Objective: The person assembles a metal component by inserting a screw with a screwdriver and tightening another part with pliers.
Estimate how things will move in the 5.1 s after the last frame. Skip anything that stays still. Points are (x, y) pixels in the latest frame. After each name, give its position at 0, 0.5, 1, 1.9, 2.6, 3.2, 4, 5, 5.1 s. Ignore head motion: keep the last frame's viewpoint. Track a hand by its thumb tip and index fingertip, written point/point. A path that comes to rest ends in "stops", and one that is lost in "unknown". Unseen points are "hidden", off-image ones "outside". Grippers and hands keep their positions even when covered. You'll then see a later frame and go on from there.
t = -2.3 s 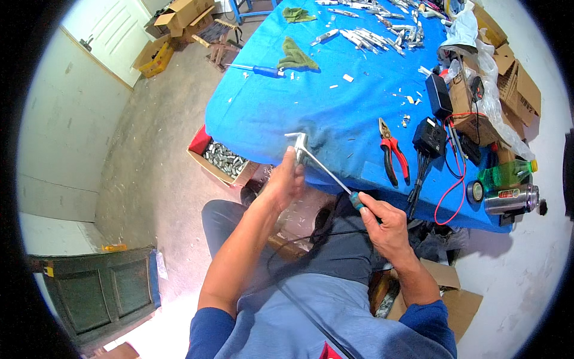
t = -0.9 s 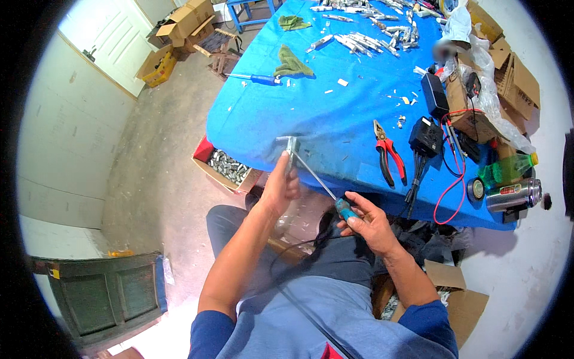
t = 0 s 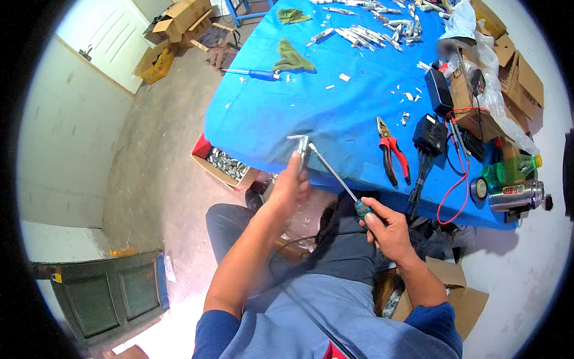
teal-handled screwdriver: (343, 186) (346, 185) (344, 185) (343, 185) (341, 183) (342, 185) (364, 172) (309, 178) (309, 180)
silver metal component with cross pin: (302, 153) (302, 150) (302, 150) (301, 149) (300, 150) (300, 148) (302, 169) (297, 245) (299, 248)
left hand: (295, 152)/(298, 176) (295, 150)/(296, 178) (296, 150)/(297, 178) (294, 149)/(297, 175) (294, 149)/(296, 178) (294, 149)/(297, 175) (293, 168)/(293, 198) (290, 236)/(301, 258) (293, 237)/(305, 258)
right hand: (368, 217)/(363, 200) (369, 202)/(361, 191) (365, 207)/(358, 194) (363, 204)/(357, 191) (361, 203)/(357, 186) (362, 201)/(355, 190) (360, 210)/(361, 203) (297, 224)/(311, 213) (298, 226)/(312, 215)

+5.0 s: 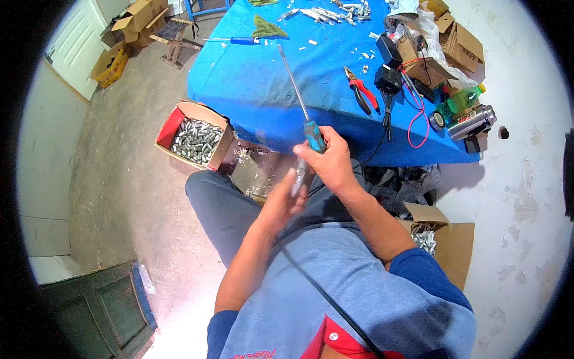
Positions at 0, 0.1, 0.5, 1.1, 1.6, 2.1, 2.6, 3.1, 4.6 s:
teal-handled screwdriver: (302, 105) (302, 107) (325, 122) (309, 116) (275, 145) (307, 150) (315, 118) (320, 87) (308, 49)
silver metal component with cross pin: (299, 175) (301, 178) (299, 178) (304, 179) (310, 195) (294, 181) (301, 163) (310, 142) (290, 89)
left hand: (290, 167)/(303, 190) (293, 168)/(307, 189) (287, 168)/(301, 198) (288, 169)/(311, 193) (292, 167)/(314, 177) (274, 160)/(296, 182) (286, 153)/(299, 163) (290, 130)/(302, 145) (273, 78)/(265, 88)
right hand: (297, 149)/(306, 141) (298, 151)/(307, 143) (321, 148)/(319, 149) (312, 160)/(312, 152) (301, 173)/(304, 166) (307, 193)/(317, 186) (323, 167)/(326, 156) (337, 131)/(338, 124) (309, 76)/(311, 76)

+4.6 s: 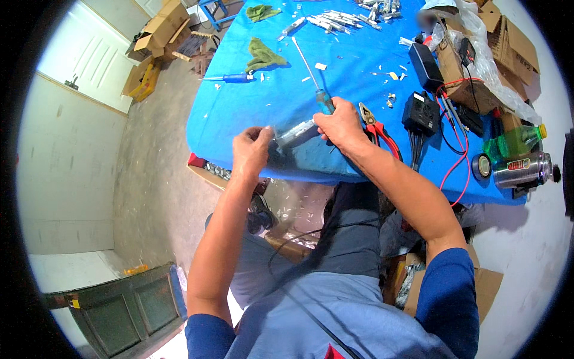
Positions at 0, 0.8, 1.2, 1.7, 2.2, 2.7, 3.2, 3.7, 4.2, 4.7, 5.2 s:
teal-handled screwdriver: (313, 78) (308, 84) (308, 87) (326, 86) (356, 168) (346, 166) (345, 163) (348, 156) (349, 154) (354, 145) (352, 138)
silver metal component with cross pin: (294, 134) (300, 131) (298, 129) (300, 127) (302, 127) (302, 124) (300, 121) stops
left hand: (270, 126)/(268, 133) (287, 134)/(274, 134) (290, 142)/(276, 133) (288, 140)/(276, 139) (289, 139)/(276, 135) (291, 140)/(278, 142) (291, 139)/(278, 143) (292, 138)/(278, 142) (283, 132)/(272, 132) (290, 139)/(276, 136) (292, 138)/(276, 136)
right hand: (317, 116)/(322, 112) (316, 112)/(328, 105) (315, 110)/(327, 104) (344, 115)/(346, 107) (382, 195)/(377, 177) (371, 190)/(366, 176) (368, 186)/(365, 173) (375, 178)/(369, 164) (375, 172)/(368, 159) (381, 161)/(374, 149) (379, 146)/(371, 139)

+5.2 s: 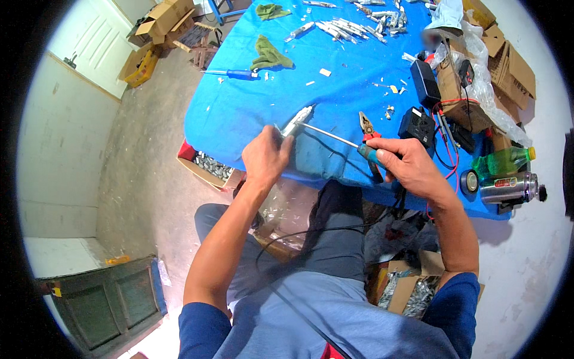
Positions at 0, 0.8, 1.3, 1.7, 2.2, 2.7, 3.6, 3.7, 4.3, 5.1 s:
teal-handled screwdriver: (352, 144) (343, 146) (344, 148) (337, 152) (349, 151) (342, 150) (344, 146) (343, 146) (341, 146) (339, 145)
right hand: (378, 155)/(370, 148) (371, 151)/(360, 148) (366, 170)/(363, 150) (361, 179)/(356, 160) (372, 172)/(369, 158) (368, 170)/(364, 156) (367, 165)/(362, 149) (367, 164)/(363, 149) (364, 166)/(360, 148) (362, 166)/(356, 148)

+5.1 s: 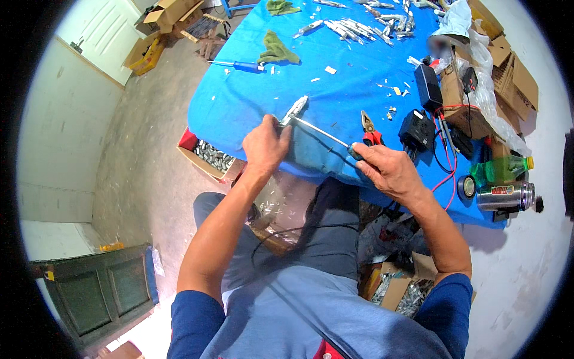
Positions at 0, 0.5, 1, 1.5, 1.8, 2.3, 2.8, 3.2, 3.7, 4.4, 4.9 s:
teal-handled screwdriver: (340, 142) (340, 147) (355, 122) (306, 91) (289, 98) (281, 113) (316, 109) (311, 139) (325, 196) (320, 200) (314, 197)
silver metal component with cross pin: (292, 111) (293, 112) (300, 117) (300, 120) (295, 124) (294, 130) (304, 135) (290, 152) (275, 160) stops
left hand: (288, 129)/(274, 127) (288, 128)/(273, 126) (290, 133)/(278, 129) (289, 134)/(277, 130) (289, 136)/(277, 130) (285, 140)/(276, 131) (295, 138)/(288, 142) (296, 158)/(306, 167) (273, 161)/(273, 177) (275, 165)/(272, 181) (277, 160)/(271, 181)
right hand: (361, 163)/(357, 146) (362, 157)/(354, 151) (372, 151)/(376, 136) (322, 116)/(328, 96) (313, 119)/(312, 99) (316, 130)/(312, 115) (309, 154)/(322, 143) (299, 179)/(308, 171) (345, 231)/(348, 206) (341, 226)/(338, 207) (336, 222)/(333, 203)

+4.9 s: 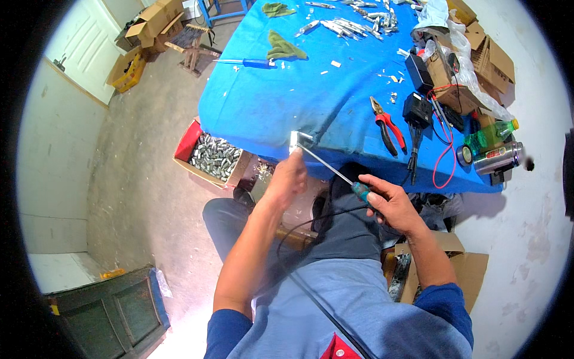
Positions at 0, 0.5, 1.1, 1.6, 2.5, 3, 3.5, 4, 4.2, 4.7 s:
teal-handled screwdriver: (342, 177) (341, 175) (347, 171) (344, 165) (351, 164) (348, 163) (345, 149) (342, 146) (345, 143) (345, 141)
silver metal component with cross pin: (294, 146) (295, 146) (294, 141) (295, 141) (295, 140) (295, 140) (293, 131) stops
right hand: (367, 196)/(359, 181) (362, 201)/(355, 182) (369, 185)/(358, 173) (368, 191)/(360, 170) (377, 179)/(364, 167) (373, 179)/(360, 166) (371, 162)/(358, 152) (363, 163)/(355, 148) (364, 156)/(354, 145) (365, 162)/(357, 144)

